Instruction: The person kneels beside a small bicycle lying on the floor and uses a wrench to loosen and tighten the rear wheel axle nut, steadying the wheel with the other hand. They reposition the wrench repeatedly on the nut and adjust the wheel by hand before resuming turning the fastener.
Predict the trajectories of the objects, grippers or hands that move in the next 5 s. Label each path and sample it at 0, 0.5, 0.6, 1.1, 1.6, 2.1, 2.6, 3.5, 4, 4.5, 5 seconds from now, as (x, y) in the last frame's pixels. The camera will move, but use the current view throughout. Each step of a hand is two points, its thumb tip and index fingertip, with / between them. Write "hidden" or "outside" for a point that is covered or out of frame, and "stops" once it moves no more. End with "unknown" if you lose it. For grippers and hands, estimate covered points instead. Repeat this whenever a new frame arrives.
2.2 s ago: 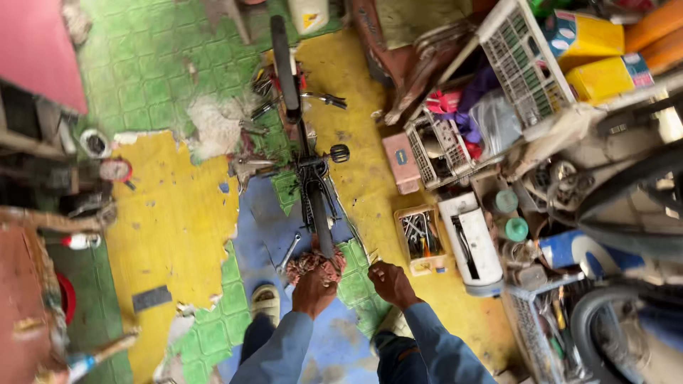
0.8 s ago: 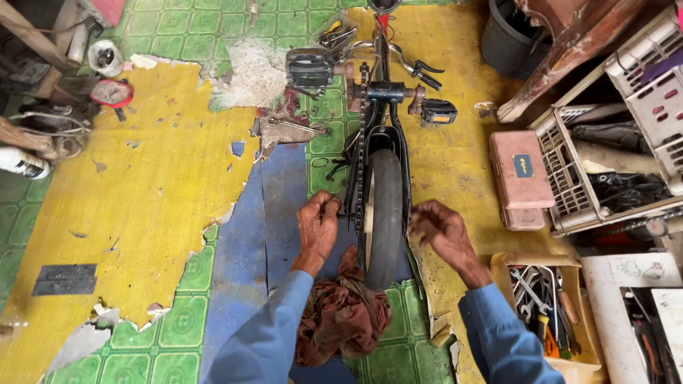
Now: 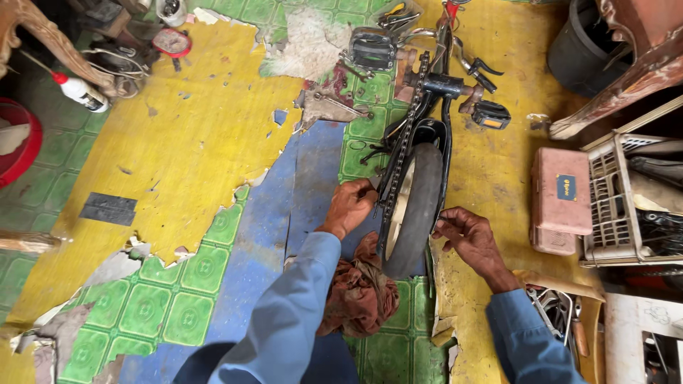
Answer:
left hand: (373, 190)/(375, 190) (382, 195)/(381, 204) (383, 197)/(382, 203) (378, 203)/(378, 196) (379, 196)/(377, 209) (383, 198)/(382, 204) (368, 169)/(369, 170) outside outside (360, 182)/(350, 181) (369, 190)/(371, 199)
right hand: (437, 223)/(435, 219) (437, 224)/(433, 219) (436, 224)/(433, 218) (436, 222)/(432, 218) (436, 220)/(432, 225) (436, 220)/(433, 221) (484, 201)/(477, 196) (463, 212)/(458, 211) (454, 220)/(449, 212) (438, 219)/(433, 213) (433, 223)/(430, 219)

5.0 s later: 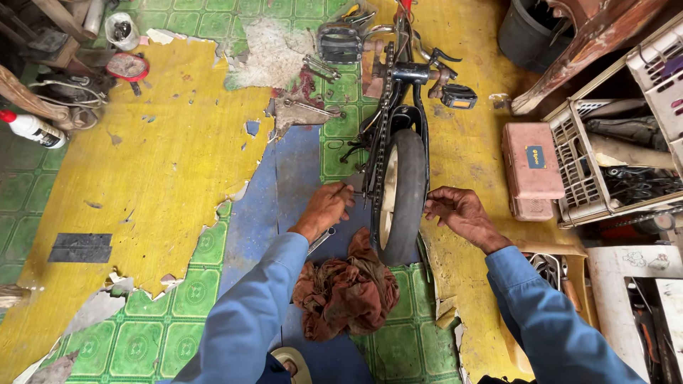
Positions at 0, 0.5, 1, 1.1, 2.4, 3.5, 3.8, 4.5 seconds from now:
silver combination wrench: (318, 242) hidden hidden hidden hidden (322, 237) (322, 235) (341, 232)
reddish-brown rag: (345, 293) (345, 293) (345, 293) (345, 293) (345, 293) (343, 291) (342, 300) (356, 307)
left hand: (357, 179)/(360, 189) (372, 185)/(374, 188) (369, 193)/(368, 191) (369, 195)/(367, 187) (366, 190)/(366, 192) (317, 269)/(315, 255) (327, 276)/(322, 259) (351, 255)/(349, 239)
right hand: (424, 204)/(420, 201) (425, 203)/(422, 200) (425, 202)/(423, 201) (425, 203)/(423, 201) (427, 199)/(422, 203) (362, 296)/(358, 272) (350, 275)/(347, 271) (562, 262)/(558, 262)

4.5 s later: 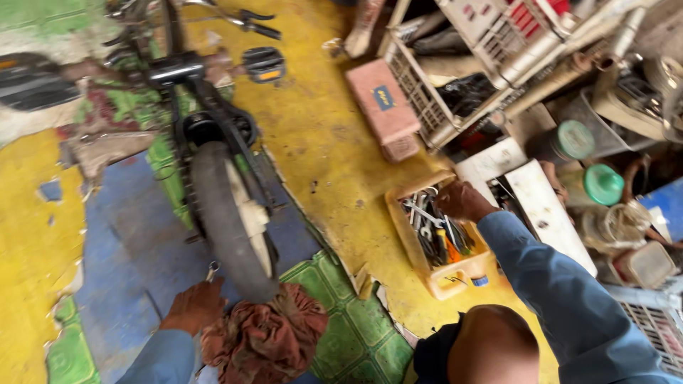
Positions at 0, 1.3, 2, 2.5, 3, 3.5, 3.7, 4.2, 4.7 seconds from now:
silver combination wrench: (210, 276) (188, 324) (180, 320) (167, 280) (151, 234) (148, 304) (156, 304) (175, 270) (196, 295)
dark steel wrench: hidden (387, 217) (286, 233) (283, 236) (286, 241) (284, 248) stops
left hand: (230, 299)/(223, 279) (234, 272)/(219, 256) (222, 291)/(197, 267) (218, 287)/(202, 272) (156, 238)/(160, 225) (151, 263)/(167, 253) (162, 265)/(165, 261) (184, 261)/(185, 258) (194, 259)/(197, 254)
right hand: (431, 202)/(428, 202) (417, 242)/(398, 225) (291, 236)/(283, 244) (282, 232)/(278, 225) (277, 229)/(271, 209) stops

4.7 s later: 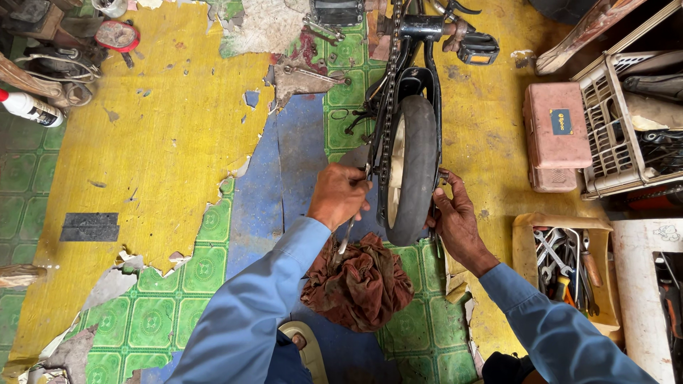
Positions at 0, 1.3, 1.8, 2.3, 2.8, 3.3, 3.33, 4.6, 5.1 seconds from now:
left hand: (369, 182)/(368, 180) (375, 194)/(374, 179) (370, 195)/(370, 183) (366, 182)/(368, 185) (369, 190)/(369, 190) (376, 192)/(375, 178) (376, 190)/(376, 177) (370, 188)/(366, 189) (373, 197)/(368, 191)

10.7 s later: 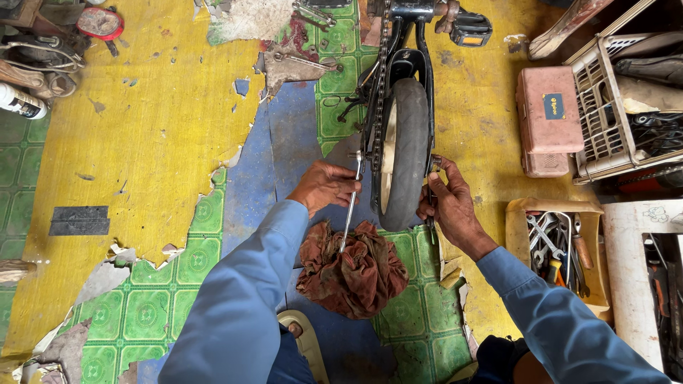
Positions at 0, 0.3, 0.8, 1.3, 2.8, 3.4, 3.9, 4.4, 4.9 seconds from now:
left hand: (365, 183)/(365, 176) (360, 177)/(360, 177) (362, 180)/(361, 177) (370, 179)/(368, 167) (370, 183)/(367, 172) (364, 185)/(361, 178) (360, 172)/(357, 177) (360, 164)/(357, 174) (362, 176)/(358, 180)

